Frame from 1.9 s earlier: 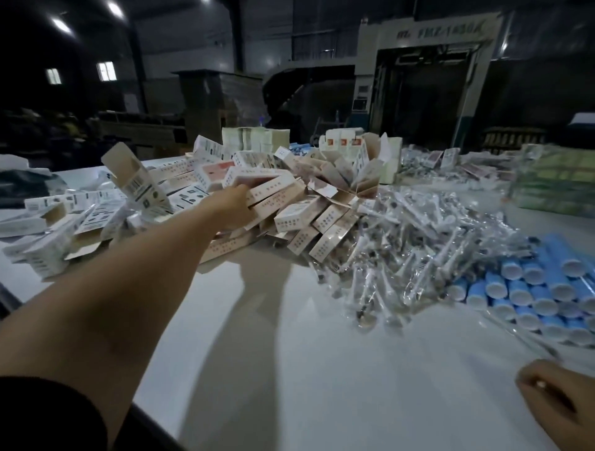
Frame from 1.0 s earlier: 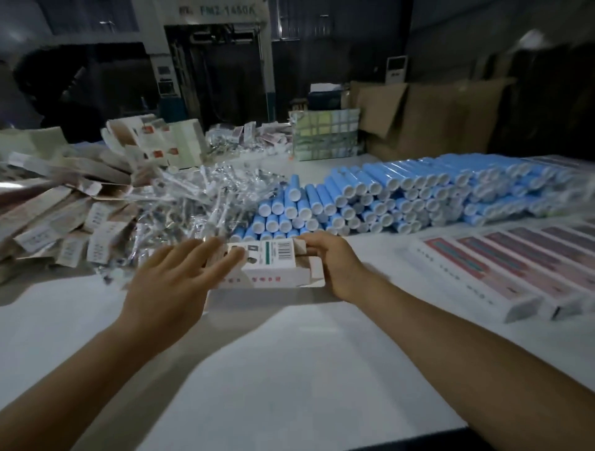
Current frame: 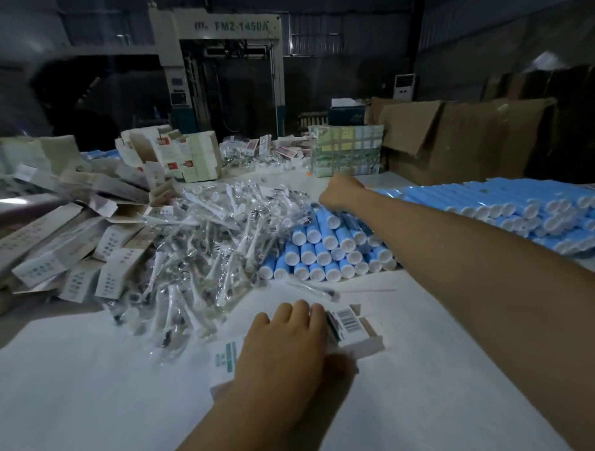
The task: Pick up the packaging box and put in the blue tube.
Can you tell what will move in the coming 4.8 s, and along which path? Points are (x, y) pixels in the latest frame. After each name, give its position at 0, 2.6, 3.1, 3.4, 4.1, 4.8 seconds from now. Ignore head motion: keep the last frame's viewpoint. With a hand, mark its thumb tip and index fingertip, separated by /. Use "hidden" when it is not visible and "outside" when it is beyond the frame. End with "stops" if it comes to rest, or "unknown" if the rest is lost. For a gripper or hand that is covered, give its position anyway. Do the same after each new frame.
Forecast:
white and red toothbrush box: (293, 349) (295, 340) (299, 329) (304, 325) (282, 324) (297, 338)
brush head in clear wrapper: hidden (256, 250) (385, 279) hidden hidden hidden
left hand: (344, 347)/(323, 301) (345, 347)/(311, 305) (359, 339)/(316, 284) (364, 338)/(314, 282) (337, 335)/(294, 290) (347, 351)/(306, 308)
right hand: (330, 198)/(335, 202) (259, 222)/(247, 210) (404, 263)/(416, 257) (391, 262)/(376, 278) (369, 302)/(367, 269) (364, 309)/(351, 300)

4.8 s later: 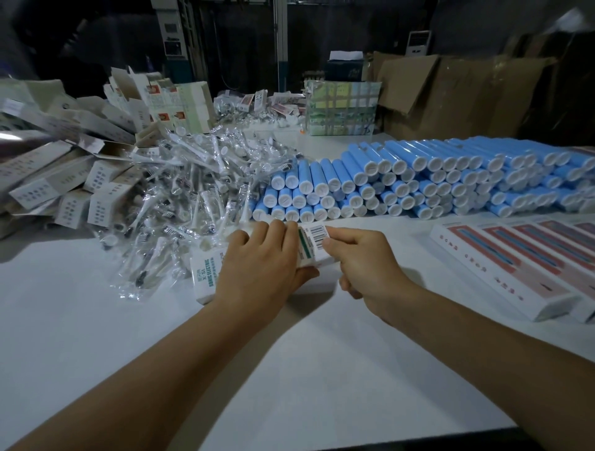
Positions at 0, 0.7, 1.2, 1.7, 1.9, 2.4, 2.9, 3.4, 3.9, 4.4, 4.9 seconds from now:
white and red toothbrush box: (265, 259) (272, 251) (272, 253) (270, 254) (270, 257) (267, 257) (259, 258) (260, 265) (254, 214) (273, 252) (439, 258)
left hand: (308, 270)/(276, 236) (324, 252)/(287, 223) (324, 252)/(285, 226) (318, 262)/(282, 225) (315, 267)/(282, 226) (319, 260)/(281, 225) (318, 255)/(276, 228) (318, 258)/(277, 238) (256, 154)/(279, 185) (246, 201)/(289, 210) (241, 198)/(285, 218)
right hand: (325, 237)/(313, 227) (325, 225)/(319, 219) (340, 215)/(313, 220) (337, 221)/(317, 219) (335, 229)/(317, 214) (330, 227)/(323, 207) (325, 234)/(321, 213) (318, 235)/(311, 217) (343, 201)/(330, 181) (265, 255)/(280, 202) (412, 255)/(413, 217)

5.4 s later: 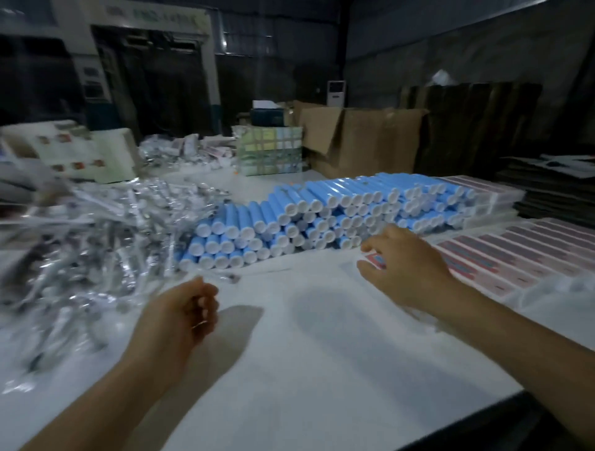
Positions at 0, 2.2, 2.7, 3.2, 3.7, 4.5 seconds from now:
white and red toothbrush box: (402, 288) (372, 292) stops
white and red toothbrush box: hidden (144, 320) (173, 315) (177, 328) (184, 326) (163, 314)
blue tube: hidden hidden hidden hidden (265, 200) (278, 253)
left hand: (205, 284)/(214, 296) (115, 302)/(156, 292) (220, 314)/(199, 279) (232, 312)/(218, 276) (233, 314)/(219, 273) (223, 301)/(202, 258)
right hand: (357, 261)/(360, 251) (225, 255)/(212, 271) (232, 272)/(224, 282) (271, 194)/(272, 195) (268, 208)/(273, 198) (285, 246)/(310, 211)

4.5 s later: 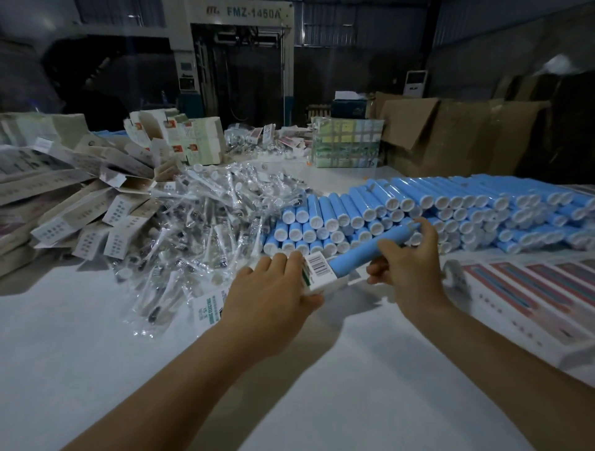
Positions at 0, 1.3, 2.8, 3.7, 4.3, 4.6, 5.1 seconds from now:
white and red toothbrush box: (265, 291) (269, 311) (267, 278) (270, 294) (270, 293) (280, 282) (282, 294)
left hand: (323, 289)/(301, 244) (320, 308)/(312, 274) (318, 280)/(290, 235) (328, 296)/(303, 243) (328, 291)/(303, 239) (330, 281)/(303, 234) (337, 291)/(310, 259)
right hand: (382, 243)/(413, 210) (238, 239)/(238, 246) (363, 240)/(353, 235) (325, 267)/(324, 245) (330, 263)/(318, 260) (346, 240)/(323, 247) (326, 266)/(332, 237)

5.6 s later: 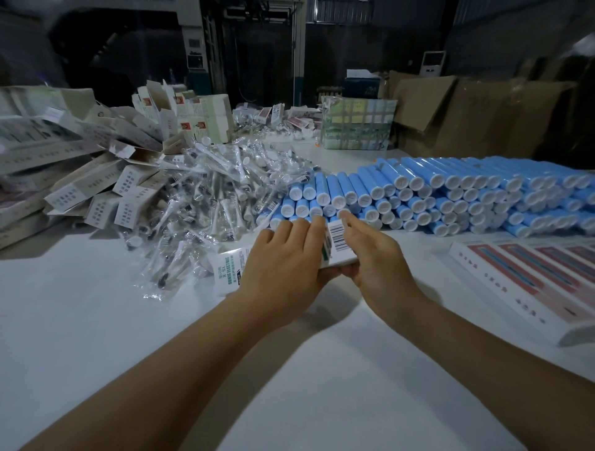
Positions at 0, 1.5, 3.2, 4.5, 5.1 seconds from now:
white and red toothbrush box: (285, 257) (286, 248) (520, 280) hidden hidden
left hand: (341, 259)/(308, 223) (341, 232)/(310, 199) (285, 239)/(289, 246) outside outside
right hand: (342, 228)/(333, 214) (337, 221)/(332, 201) (459, 259)/(468, 245) (328, 277)/(330, 278) (313, 263)/(313, 273)

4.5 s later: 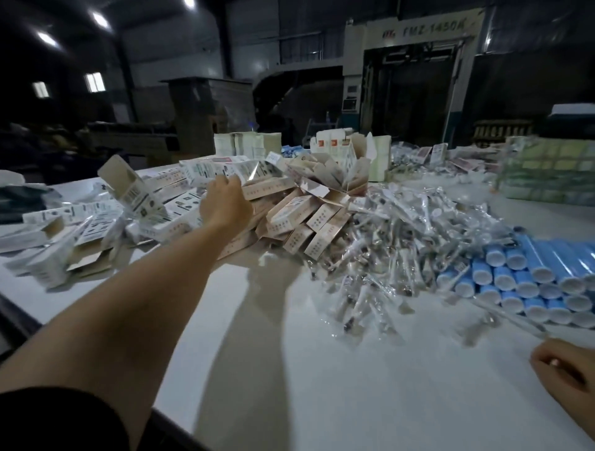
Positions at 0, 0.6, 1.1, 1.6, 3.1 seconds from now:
white and red toothbrush box: (232, 172) (247, 184) (506, 315) (517, 336) (511, 345)
left hand: (239, 199)/(236, 188) (223, 205)/(215, 186) (439, 320)/(428, 286) outside/(523, 281) outside/(532, 316)
right hand: (535, 379)/(537, 382) (531, 361)/(534, 376) outside/(580, 325) outside/(589, 335) outside

